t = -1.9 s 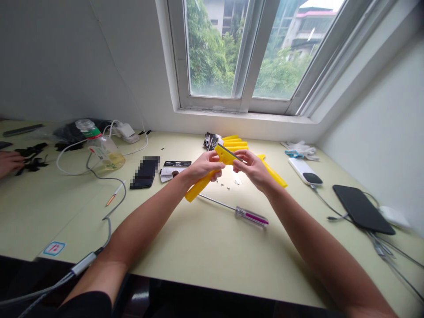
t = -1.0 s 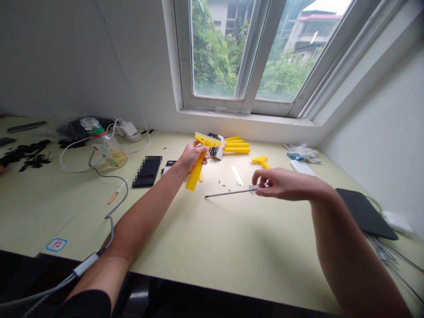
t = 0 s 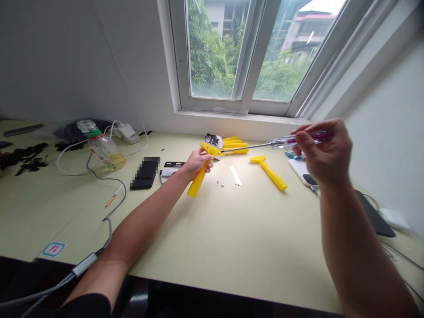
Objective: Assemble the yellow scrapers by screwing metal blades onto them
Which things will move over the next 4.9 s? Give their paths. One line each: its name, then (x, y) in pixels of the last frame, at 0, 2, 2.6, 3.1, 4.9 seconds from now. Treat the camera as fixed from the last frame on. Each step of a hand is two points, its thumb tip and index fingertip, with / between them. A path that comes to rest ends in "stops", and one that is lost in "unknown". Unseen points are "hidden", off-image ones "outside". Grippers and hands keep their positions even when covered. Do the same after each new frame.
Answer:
screwdriver with clear purple handle: (275, 143) hidden (260, 145) (258, 144) (259, 147)

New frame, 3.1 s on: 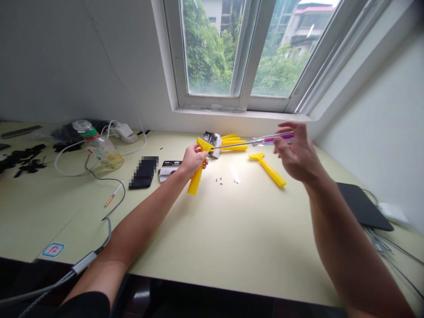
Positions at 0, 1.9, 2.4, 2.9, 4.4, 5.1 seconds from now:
screwdriver with clear purple handle: (255, 141) (256, 145) (257, 144) (256, 144) (225, 199) (225, 199)
left hand: (209, 155)/(208, 149) (209, 155)/(208, 149) (210, 155)/(208, 149) (209, 155)/(208, 149) (208, 144)/(199, 144) (212, 148)/(204, 147)
right hand: (274, 140)/(277, 125) (270, 143)/(276, 128) (271, 142)/(279, 124) (268, 145)/(276, 123) (236, 176)/(237, 177) (236, 181)/(235, 183)

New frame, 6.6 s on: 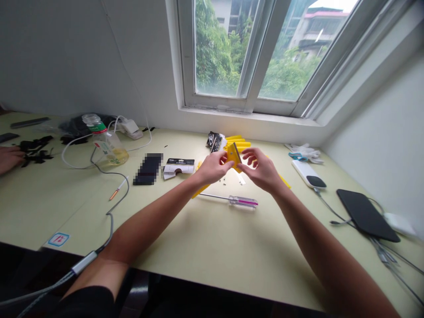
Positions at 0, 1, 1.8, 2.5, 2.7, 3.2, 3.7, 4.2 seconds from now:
yellow scraper: (227, 159) (233, 159) (213, 165) (221, 173) (221, 175) (223, 176) stops
left hand: (235, 162)/(236, 163) (228, 170)/(242, 166) (228, 154)/(227, 148) (236, 163)/(235, 155) (237, 164)/(237, 156) (239, 165)/(239, 157) (238, 165)/(238, 157) (241, 169)/(236, 161)
right hand: (239, 164)/(241, 156) (240, 163)/(241, 162) (231, 186)/(229, 189) (247, 156)/(244, 156) (246, 158)/(242, 158) (245, 161)/(243, 160) (246, 158)/(244, 158) (244, 160)/(241, 159)

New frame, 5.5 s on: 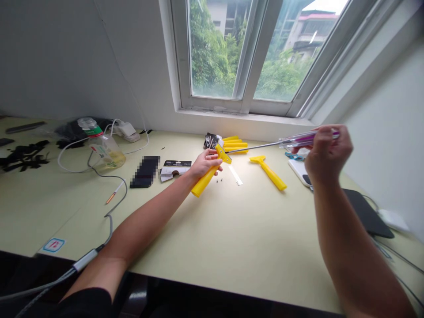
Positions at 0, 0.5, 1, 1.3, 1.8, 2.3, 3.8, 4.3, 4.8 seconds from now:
yellow scraper: (210, 173) (211, 174) (211, 173) (209, 172) (211, 173) (210, 170) (208, 165) stops
screwdriver with clear purple handle: (281, 142) (279, 142) (278, 142) (273, 142) (274, 144) hidden (273, 140) (269, 141) (266, 141)
left hand: (224, 161)/(218, 155) (227, 162)/(220, 156) (225, 160)/(219, 155) (224, 160)/(217, 154) (224, 160)/(217, 154) (223, 157)/(216, 151) (219, 152)/(217, 141) (218, 151)/(216, 141) (216, 150)/(214, 140)
right hand: (323, 126)/(315, 133) (319, 128)/(313, 133) (311, 127)/(309, 138) (297, 139)/(301, 133) (293, 137)/(300, 126) unknown

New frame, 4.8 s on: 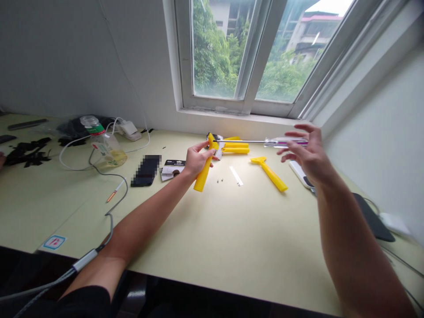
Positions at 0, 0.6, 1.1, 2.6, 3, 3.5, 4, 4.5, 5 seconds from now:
yellow scraper: (207, 163) (209, 165) (209, 166) (206, 162) (207, 162) (208, 163) (207, 162) (181, 146) (196, 150)
screwdriver with clear purple handle: (267, 142) (274, 140) (274, 141) (268, 140) (274, 138) (273, 138) (272, 138) (244, 169) (225, 209)
left hand: (217, 150)/(215, 140) (221, 152)/(218, 142) (221, 152)/(219, 142) (218, 146)/(214, 137) (217, 145)/(213, 136) (219, 147)/(213, 139) (218, 148)/(212, 139) (181, 130)/(181, 121) (196, 134)/(182, 124)
right hand: (286, 140)/(295, 129) (294, 138)/(307, 127) (295, 140)/(308, 125) (290, 141)/(292, 134) (303, 131)/(307, 130) unknown

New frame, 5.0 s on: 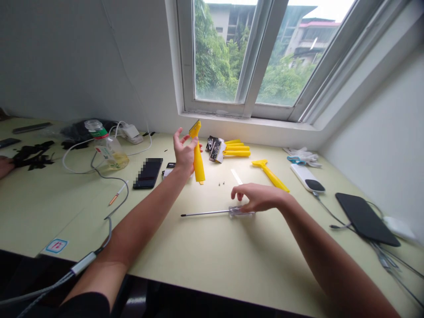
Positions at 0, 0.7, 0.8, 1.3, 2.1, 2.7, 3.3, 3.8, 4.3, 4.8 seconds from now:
yellow scraper: (197, 153) (233, 164) (237, 161) (242, 154) (253, 146) (254, 146) (261, 146) (251, 155) (241, 181) (225, 186)
black and white cardboard sleeve: (169, 171) (169, 171) (169, 171) (196, 169) (235, 160) (239, 158) (253, 157) (266, 172) (264, 167) (253, 159)
left hand: (197, 138)/(183, 127) (218, 163)/(215, 162) (200, 172)/(200, 160) (196, 178)/(204, 164) (225, 168)/(242, 155) (233, 167)/(247, 148) (237, 171)/(249, 164) (242, 184)/(261, 184) (243, 179)/(257, 167) (233, 169)/(247, 168)
right hand: (241, 210)/(234, 201) (252, 156)/(256, 160) (258, 152)/(261, 156) (266, 148)/(269, 152) (280, 144)/(281, 148) (277, 145)/(280, 149) (285, 146)/(289, 148) (272, 153)/(277, 154) (267, 154)/(266, 157) (267, 146)/(258, 156)

